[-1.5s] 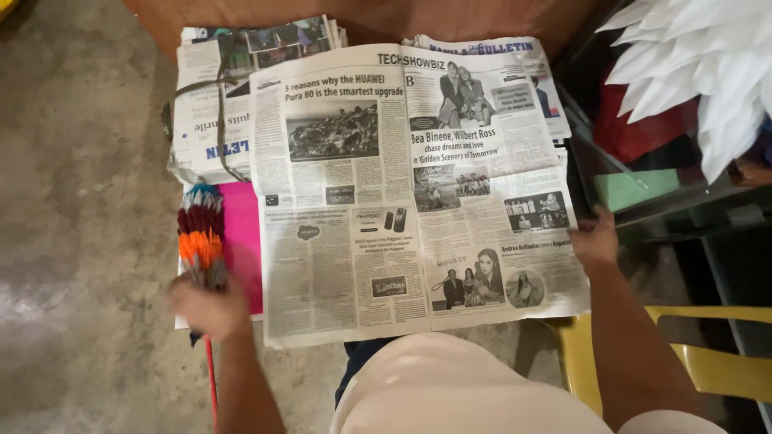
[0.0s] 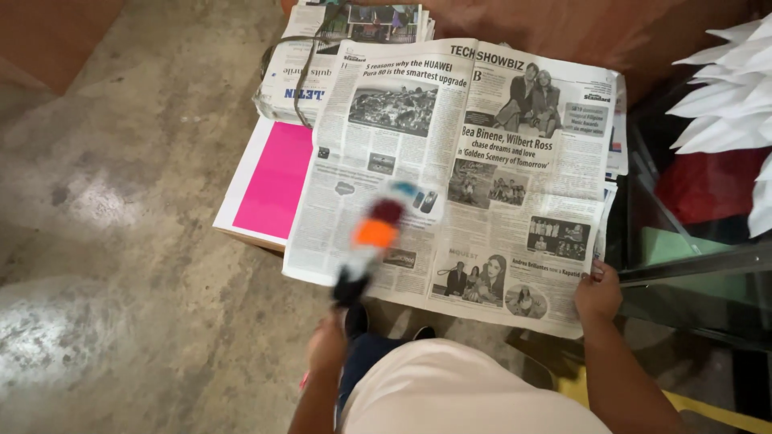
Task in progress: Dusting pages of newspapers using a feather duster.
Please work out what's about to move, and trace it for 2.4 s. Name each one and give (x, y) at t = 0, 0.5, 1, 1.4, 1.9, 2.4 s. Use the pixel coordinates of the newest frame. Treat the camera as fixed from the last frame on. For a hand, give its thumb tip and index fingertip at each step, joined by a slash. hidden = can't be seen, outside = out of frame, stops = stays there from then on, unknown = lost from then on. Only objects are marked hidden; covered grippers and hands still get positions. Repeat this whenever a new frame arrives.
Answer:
multicolored feather duster: (368, 251) (369, 154) (390, 147) (351, 109) (419, 133) (486, 161)
left hand: (334, 320)/(330, 315) (328, 235)/(326, 219) (332, 205)/(335, 187) (316, 175)/(313, 168) (403, 215)/(410, 218) (438, 277)/(445, 246)
right hand: (587, 278)/(596, 265) (589, 283)/(603, 277) (593, 293)/(608, 289) (594, 295)/(606, 294) (448, 263)/(459, 230) (517, 263)/(517, 228)

